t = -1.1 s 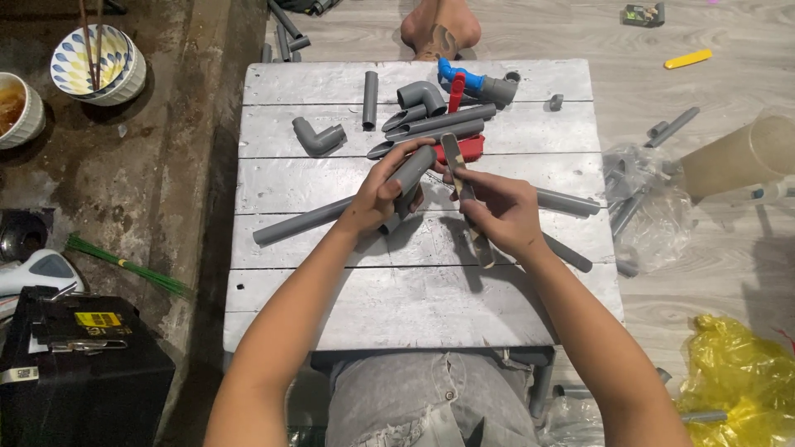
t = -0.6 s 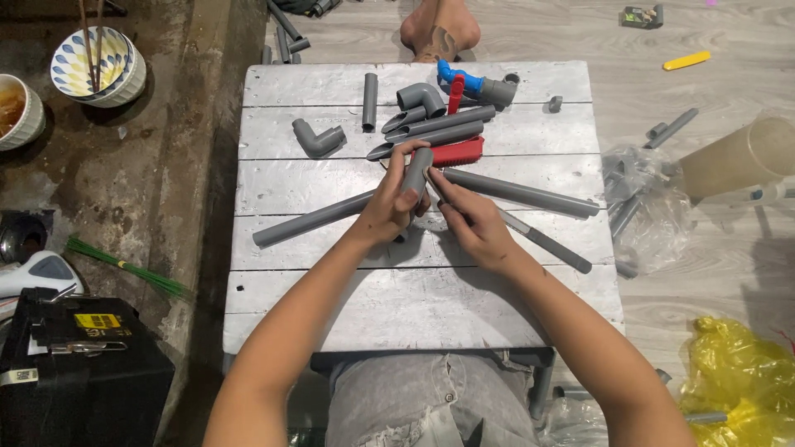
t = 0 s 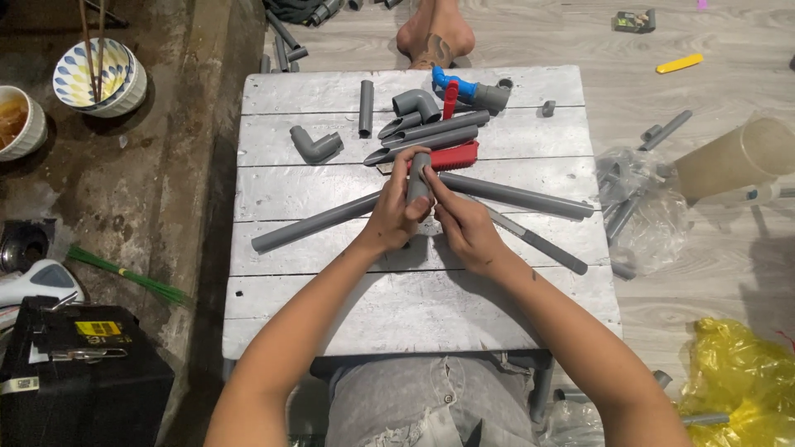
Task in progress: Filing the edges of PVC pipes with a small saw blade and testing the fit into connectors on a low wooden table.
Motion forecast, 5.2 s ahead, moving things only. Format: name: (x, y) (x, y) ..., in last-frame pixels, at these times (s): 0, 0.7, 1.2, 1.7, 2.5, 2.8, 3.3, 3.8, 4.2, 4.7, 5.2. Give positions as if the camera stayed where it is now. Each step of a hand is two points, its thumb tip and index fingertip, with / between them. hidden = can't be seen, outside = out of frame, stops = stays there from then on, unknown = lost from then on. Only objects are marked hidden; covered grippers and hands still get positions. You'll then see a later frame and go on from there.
short gray PVC pipe T-piece: (419, 184) (407, 178) (408, 186) (417, 185) (425, 193) (424, 194) (420, 193) (423, 197) (418, 200) (408, 209) (411, 210)
flat worn sanding file: (434, 196) (429, 195) (429, 195) (432, 191) (436, 188) (436, 188) (435, 192) (433, 194) (450, 190) (443, 207) (438, 218)
left hand: (426, 191)/(428, 149) (410, 178)/(422, 149) (392, 169)/(425, 152) (413, 181)/(429, 157) (438, 198)/(434, 158) (433, 196)/(435, 159) (422, 196)/(434, 159) (433, 203)/(441, 161) (402, 210)/(441, 167) (375, 223)/(442, 172) (401, 245)/(443, 168)
right hand: (440, 206)/(426, 166) (436, 208)/(419, 169) (438, 206)/(421, 169) (442, 205)/(425, 167) (447, 203)/(422, 163) (449, 200)/(427, 163) (450, 205)/(427, 168) (447, 208)/(424, 168) (461, 203)/(441, 165) (455, 225)/(438, 186) (449, 237)/(434, 199)

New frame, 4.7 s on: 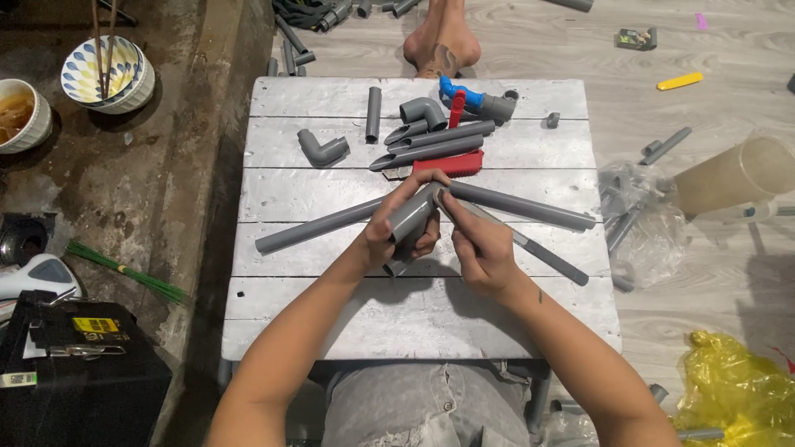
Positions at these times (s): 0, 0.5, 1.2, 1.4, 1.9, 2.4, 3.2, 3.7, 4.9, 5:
short gray PVC pipe T-piece: (414, 215) (418, 215) (405, 199) (420, 208) (404, 198) (422, 212) (413, 204) stops
flat worn sanding file: (448, 214) (443, 224) (437, 222) (436, 220) (432, 221) (436, 215) (432, 218) (438, 212) (429, 215) (432, 201)
left hand: (382, 227)/(447, 179) (408, 250)/(449, 175) (408, 234)/(425, 160) (426, 242)/(434, 161) (404, 228)/(423, 158) (437, 245)/(431, 165) (434, 246)/(424, 162) (425, 243)/(435, 165) (404, 218)/(442, 169) (404, 216)/(441, 170)
right hand: (459, 232)/(444, 193) (453, 243)/(440, 206) (448, 242)/(435, 206) (446, 240)/(433, 203) (444, 240)/(430, 203) (446, 234)/(433, 196) (443, 237)/(434, 195) (448, 228)/(439, 186) (443, 229)/(431, 192) (444, 226)/(431, 189)

